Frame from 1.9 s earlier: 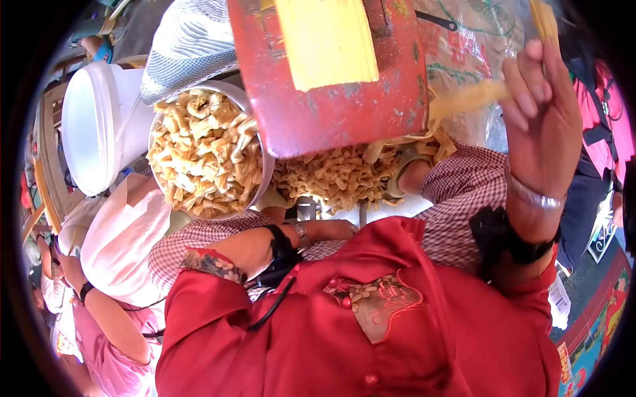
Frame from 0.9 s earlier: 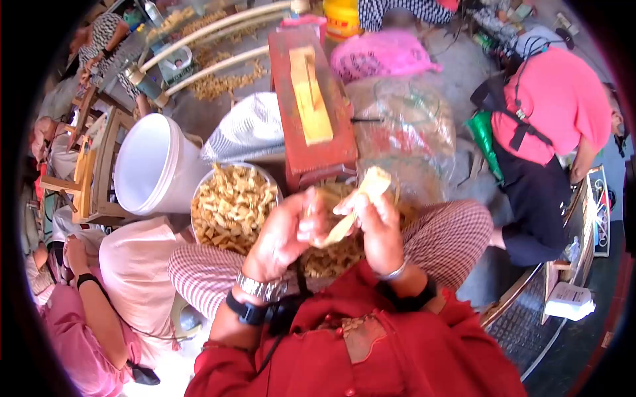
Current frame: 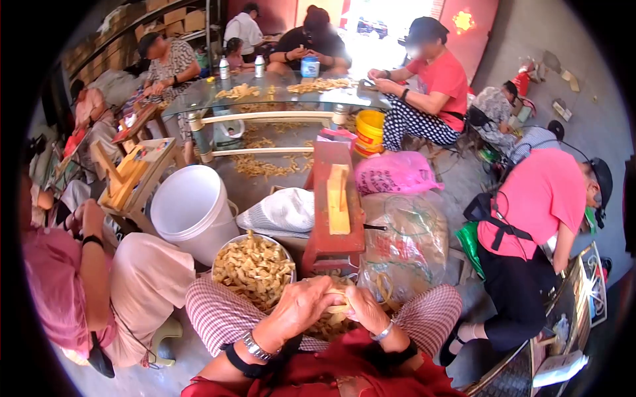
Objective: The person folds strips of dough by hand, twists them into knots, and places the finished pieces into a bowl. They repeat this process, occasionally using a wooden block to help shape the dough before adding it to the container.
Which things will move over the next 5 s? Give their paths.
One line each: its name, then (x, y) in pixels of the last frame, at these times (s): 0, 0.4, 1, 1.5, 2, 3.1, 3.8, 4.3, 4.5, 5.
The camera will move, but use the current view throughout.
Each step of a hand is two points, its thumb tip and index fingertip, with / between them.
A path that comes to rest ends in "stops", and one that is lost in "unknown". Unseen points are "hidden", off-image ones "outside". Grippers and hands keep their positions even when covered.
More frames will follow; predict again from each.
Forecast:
long pale yellow dough strip: (339, 297) (347, 304) (344, 312) (337, 305) (339, 306) (343, 246) (362, 214) (334, 297) (324, 287) (334, 300)
left hand: (333, 299)/(333, 286) (345, 304)/(359, 284) (344, 284)/(357, 286) (344, 292)/(350, 275) (327, 272)/(349, 290) (327, 230)/(325, 233) (330, 202)/(325, 209) (334, 285)/(340, 290) (330, 275)/(330, 286) (329, 298)/(324, 304)
right hand: (341, 293)/(336, 296) (360, 292)/(344, 294) (353, 294)/(351, 288) (353, 289)/(343, 299) (367, 294)/(363, 305) (364, 251)/(368, 264) (367, 218)/(370, 226) (308, 328)/(315, 325) (331, 306)/(328, 306) (340, 276)/(330, 279)

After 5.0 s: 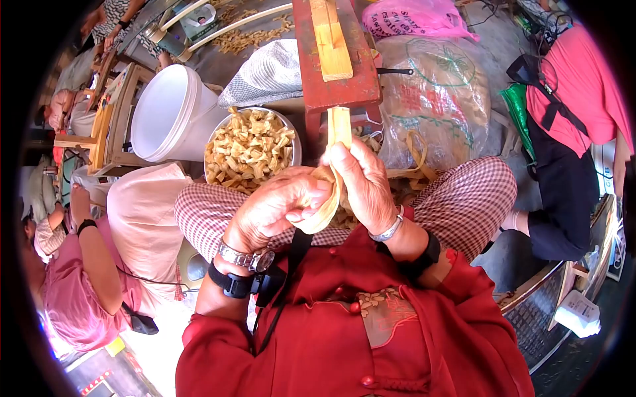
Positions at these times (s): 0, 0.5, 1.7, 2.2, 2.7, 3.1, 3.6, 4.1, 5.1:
long pale yellow dough strip: (331, 189) (316, 205) (351, 187) (333, 180) (323, 123) (325, 18) (342, 131) (330, 206) (339, 201)
left hand: (321, 186)/(314, 198) (318, 198)/(318, 185) (291, 152)/(332, 166) (327, 163)/(330, 172) (293, 105)/(297, 107) (304, 9)/(307, 15) (321, 122)/(316, 145) (348, 166)/(355, 171) (339, 195)/(332, 180)
right hand: (336, 147)/(324, 152) (327, 199)/(331, 200) (388, 170)/(398, 181) (350, 197)/(351, 187) (359, 125)/(370, 140) (357, 17)/(373, 23) (360, 136)/(365, 135) (315, 236)/(315, 230) (345, 199)/(347, 189)

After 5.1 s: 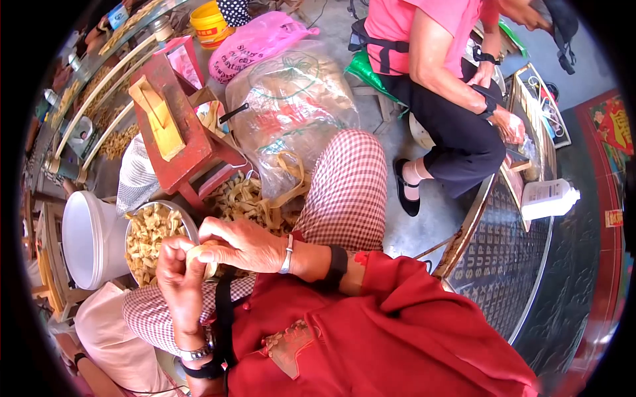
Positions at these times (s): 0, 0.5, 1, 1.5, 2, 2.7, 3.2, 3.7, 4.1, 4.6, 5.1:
long pale yellow dough strip: (204, 257) (207, 271) (211, 256) (210, 244) (198, 235) (142, 122) (171, 114) (185, 273) (191, 263) (190, 266) (197, 260)
left hand: (200, 253)/(191, 243) (199, 280)/(191, 236) (206, 243)/(208, 218) (143, 240)/(175, 231) (186, 223)/(196, 228) (122, 128)/(126, 126) (138, 127)/(143, 139) (182, 226)/(201, 237) (185, 236)/(201, 241) (188, 257)/(195, 256) (192, 267)/(187, 259)
right hand: (204, 253)/(208, 244) (203, 252)/(205, 249) (212, 233)/(212, 224) (239, 235)/(251, 230) (216, 242)/(217, 227) (158, 110)/(176, 106) (187, 107)/(192, 105) (187, 267)/(185, 257) (200, 289)/(204, 286) (193, 262)/(188, 255) (200, 245)/(211, 252)

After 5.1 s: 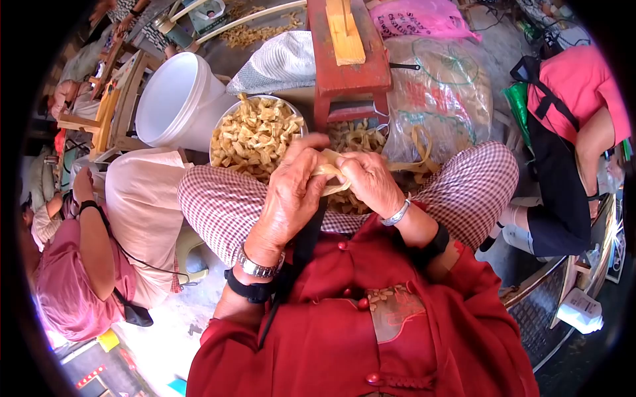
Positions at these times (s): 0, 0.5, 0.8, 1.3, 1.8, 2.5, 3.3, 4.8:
long pale yellow dough strip: (331, 173) (324, 175) (328, 171) (338, 170) (330, 162) (321, 164) (328, 169) (348, 138)
left hand: (322, 176)/(326, 165) (324, 168)/(326, 157) (322, 163)/(331, 146) (333, 149)/(343, 145) (295, 132)/(333, 136) (305, 146)/(319, 154) (233, 176)/(290, 179) (343, 130)/(345, 117)
right hand: (343, 160)/(344, 174) (339, 170)/(338, 162) (345, 161)/(335, 169) (349, 152)/(342, 157) (359, 162)/(361, 163) (349, 179)/(357, 174) (396, 155)/(400, 142) (362, 144)/(370, 147)

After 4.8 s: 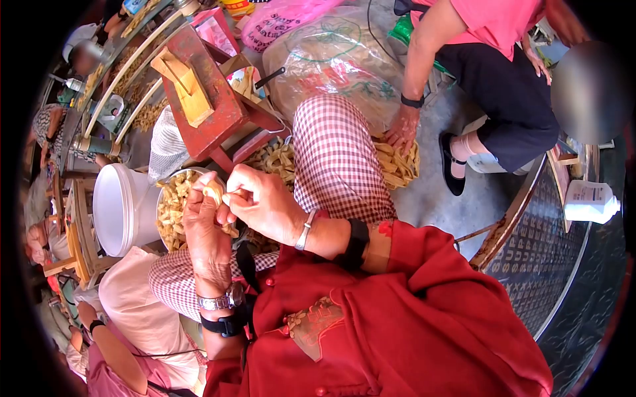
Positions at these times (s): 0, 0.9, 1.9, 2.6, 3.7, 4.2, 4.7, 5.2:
long pale yellow dough strip: (216, 197) (219, 201) (231, 200) (222, 210) (241, 214) (243, 197) (247, 193) (246, 189)
left hand: (211, 191)/(210, 178) (225, 207)/(227, 202) (237, 209)/(224, 197) (219, 209)/(214, 202) (237, 219)/(232, 209) (230, 220)/(230, 206) (226, 217)/(229, 209) (230, 214)/(225, 201)
right hand: (227, 196)/(234, 195) (233, 214)/(229, 209) (229, 199)/(233, 189) (228, 216)/(228, 205) (240, 196)/(240, 201) (234, 184)/(236, 193) (235, 174)/(242, 187) (224, 198)/(230, 209)

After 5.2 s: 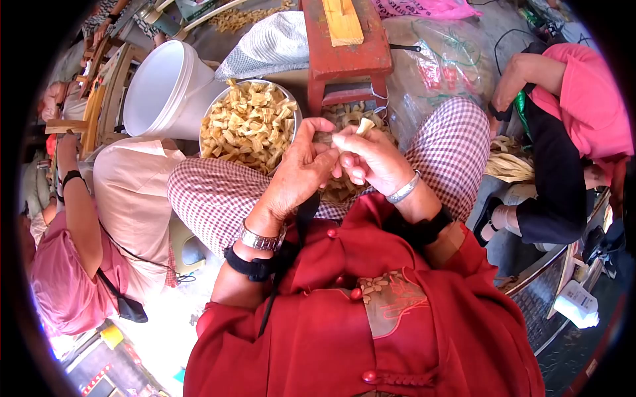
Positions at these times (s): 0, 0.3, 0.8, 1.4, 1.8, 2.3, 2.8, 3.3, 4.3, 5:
long pale yellow dough strip: (353, 135) (351, 141) (355, 94) outside (365, 29) (396, 111) hidden hidden hidden hidden
long pale yellow dough strip: hidden hidden hidden hidden hidden (389, 160) (359, 146) (338, 133) (340, 160) (344, 132)
left hand: (336, 151)/(334, 135) (336, 150)/(336, 134) (327, 92)/(325, 89) outside (320, 21)/(315, 22) (322, 139)/(322, 129) (334, 136)/(328, 149) (333, 130)/(337, 137) (326, 136)/(319, 137) (339, 136)/(341, 146)
right hand: (342, 132)/(339, 146) (348, 136)/(350, 140) (367, 75)/(361, 77) outside (360, 15)/(369, 25) (397, 161)/(398, 162) (346, 176)/(346, 173) (329, 175)/(333, 171) (356, 152)/(363, 156) (346, 134)/(339, 156)

